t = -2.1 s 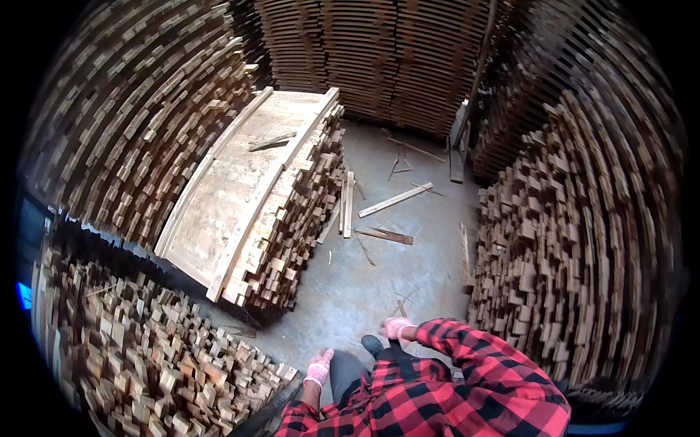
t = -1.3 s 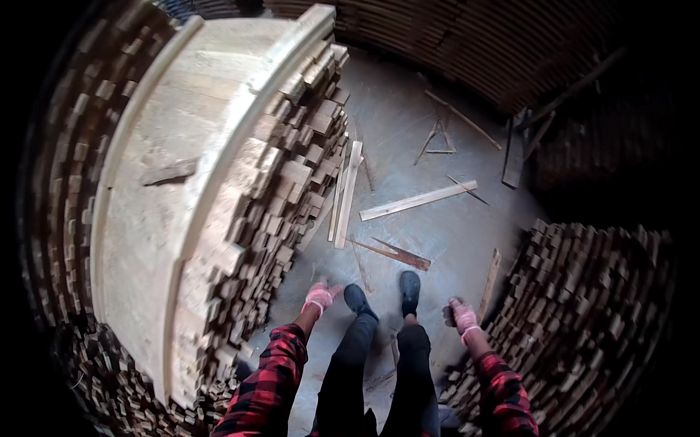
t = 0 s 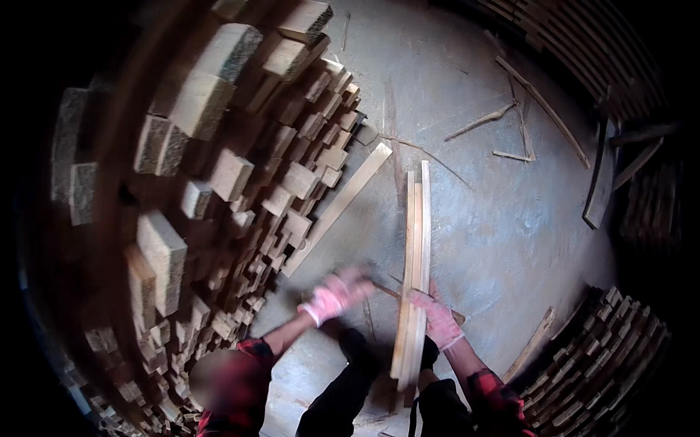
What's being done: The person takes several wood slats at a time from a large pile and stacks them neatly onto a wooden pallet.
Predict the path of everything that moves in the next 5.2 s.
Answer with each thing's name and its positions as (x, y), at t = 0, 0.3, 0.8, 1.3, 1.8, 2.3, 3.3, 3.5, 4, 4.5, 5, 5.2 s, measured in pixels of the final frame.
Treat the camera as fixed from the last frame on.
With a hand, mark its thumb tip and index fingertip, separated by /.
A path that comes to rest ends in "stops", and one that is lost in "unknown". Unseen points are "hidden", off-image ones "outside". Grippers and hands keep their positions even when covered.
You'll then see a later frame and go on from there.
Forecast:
bunch of pale wood slats: (413, 273) (442, 286) (511, 334) hidden (53, 317) (71, 290) (74, 282) (75, 279) (91, 345) hidden (82, 399) (82, 399)
flat pale wood slat: (337, 210) (335, 200) (470, 275) hidden (92, 362) (106, 356) (105, 367) (105, 364) (107, 367) (108, 356) (85, 392) (85, 392)
left hand: (369, 292)/(360, 266) (333, 228)/(316, 209) (469, 385)/(455, 336) unknown
right hand: (412, 294)/(413, 278) (459, 297)/(429, 297) (446, 428)/(488, 362) unknown

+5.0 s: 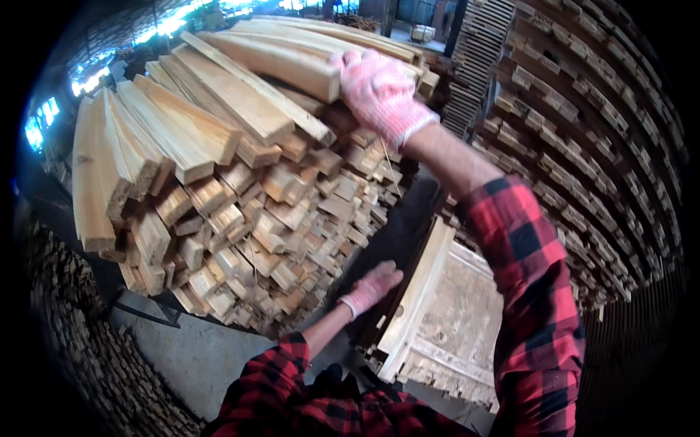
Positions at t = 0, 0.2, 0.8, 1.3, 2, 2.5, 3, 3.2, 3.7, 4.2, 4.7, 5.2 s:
small bunch of tan wood slats: (290, 60) (300, 62) (388, 196) (339, 150) (453, 317) (457, 323) (432, 296) (421, 301) (430, 296) (435, 300) stops
thin orange-edged wood slat: hidden hidden hidden hidden (429, 308) (392, 313) (397, 313) (427, 311) hidden hidden hidden hidden
bunch of tan and pale wood slats: hidden hidden hidden hidden hidden hidden hidden hidden (290, 79) (292, 83) (321, 47) (366, 128)
left hand: (398, 275)/(391, 261) (370, 218)/(387, 207) (398, 178)/(408, 165) (383, 180)/(392, 171) (445, 288)/(442, 286) (409, 274)/(405, 284) (413, 275)/(415, 287) (447, 290)/(436, 284) (413, 291)/(396, 280) (364, 221)/(366, 209) (363, 64)/(381, 88) (413, 217)/(416, 188)
right hand: (344, 87)/(338, 61) (358, 98)/(354, 75) (507, 331)/(518, 282) (372, 222)/(371, 162) (448, 348)/(475, 322) (445, 330)/(466, 314) (425, 301)/(435, 290) (444, 316)/(455, 304) (434, 282)/(447, 266) (331, 155)/(343, 104) (372, 62)/(377, 41) (410, 123)/(393, 141)

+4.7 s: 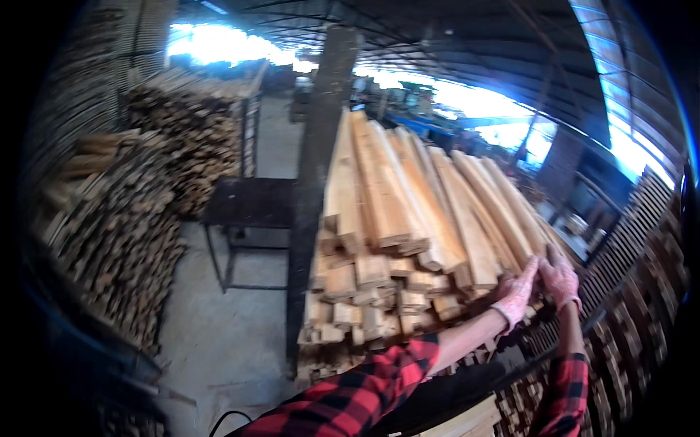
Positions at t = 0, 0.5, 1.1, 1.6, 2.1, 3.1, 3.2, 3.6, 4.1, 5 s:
bunch of tan and pale wood slats: (514, 219) (513, 305) (533, 367) outside outside outside outside outside outside outside
left hand: (539, 261)/(537, 282) (509, 372)/(516, 359) (491, 415)/(501, 398) outside outside (446, 432)/(438, 436) (447, 433)/outside (449, 432)/outside (450, 432)/(440, 436) outside
right hand: (543, 261)/(553, 245) (545, 319)/(526, 323) (486, 436)/(529, 417) outside outside outside outside outside outside outside

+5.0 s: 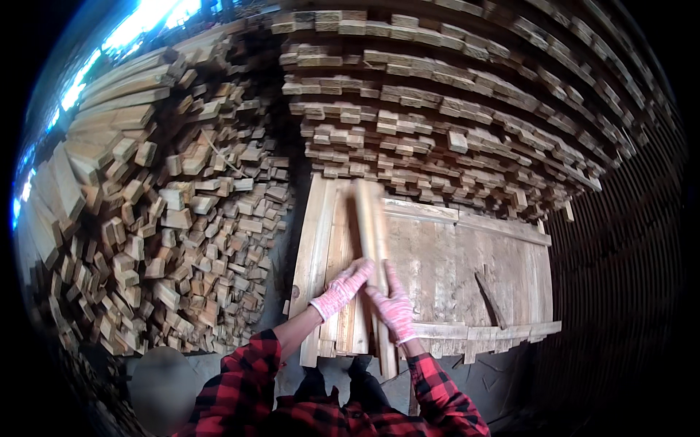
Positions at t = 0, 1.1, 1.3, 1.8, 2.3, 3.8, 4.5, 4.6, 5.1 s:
bunch of tan and pale wood slats: (374, 273) (351, 247) (365, 255) stops
bunch of mixed-tone wood slats: hidden (70, 182) (70, 182) (62, 187) (55, 183) (255, 136) (416, 266) (435, 284) (445, 286)
left hand: (359, 262)/(351, 255) (322, 250)/(302, 242) (225, 257)/(216, 241) (62, 208)/(87, 195) (78, 180)/(83, 173) (294, 284)/(288, 256) (413, 262)/(406, 249) (428, 267)/(422, 260) (437, 280)/(430, 277)
right hand: (369, 290)/(388, 263) (290, 242)/(301, 201) (142, 233)/(124, 176) (96, 193)/(68, 137) (71, 163)/(83, 141) (297, 265)/(331, 203) (419, 286)/(430, 268) (443, 292)/(442, 283) (488, 287)/(494, 284)

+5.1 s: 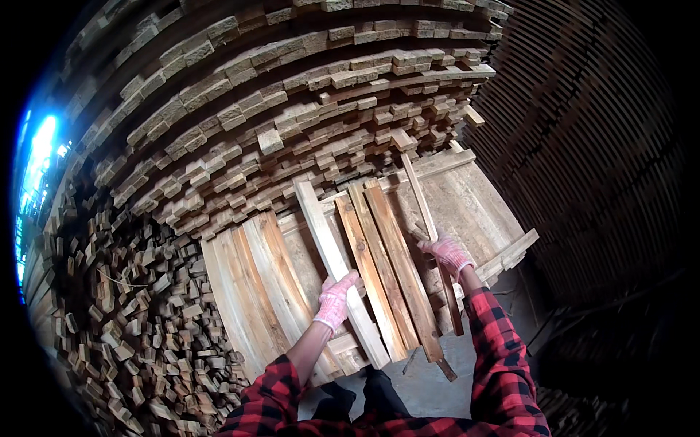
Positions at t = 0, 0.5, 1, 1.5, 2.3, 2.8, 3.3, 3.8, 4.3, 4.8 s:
bunch of mixed-tone wood slats: (372, 273) (374, 272) (378, 270) (378, 268) (381, 271) (341, 286) (342, 284) (337, 294) (332, 285) (274, 309)
left hand: (357, 273)/(354, 271) (379, 263)/(354, 263) (376, 271)/(349, 274) (365, 265)/(344, 260) (359, 266)/(348, 268) (320, 292)/(314, 293) (358, 392)/(352, 387) (230, 300)/(233, 303) (247, 298)/(239, 289) (180, 377)/(167, 374)
right hand: (420, 246)/(430, 235) (395, 272)/(402, 242) (394, 261)/(406, 231) (380, 264)/(384, 243) (385, 260)/(390, 256) (341, 281)/(346, 270) (344, 280)/(356, 269) (339, 289)/(358, 280) (331, 272)/(334, 271) (227, 313)/(226, 275)

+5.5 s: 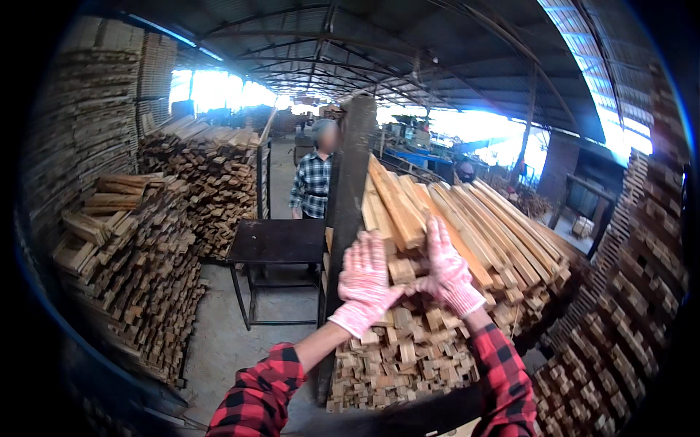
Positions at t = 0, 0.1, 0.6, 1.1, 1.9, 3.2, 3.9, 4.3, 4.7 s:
wide knotty wood slat: (396, 205) (396, 205) (392, 202) (389, 202) (375, 197) (389, 227) (415, 239) stops
left hand: (405, 290)/(374, 234) (411, 286)/(385, 231) (424, 264)/(423, 228) (422, 262)/(423, 230) (423, 268)/(422, 236) (448, 319)/(463, 290) (454, 265)/(433, 230) (413, 292)/(395, 266) (430, 311)/(434, 285)
right hand: (409, 292)/(435, 220) (413, 291)/(434, 222) (420, 287)/(466, 223) (429, 286)/(476, 229) (423, 209)/(437, 218) (437, 255)/(449, 259) (443, 256)/(443, 254) (439, 251)/(440, 256) (425, 247)/(441, 244)

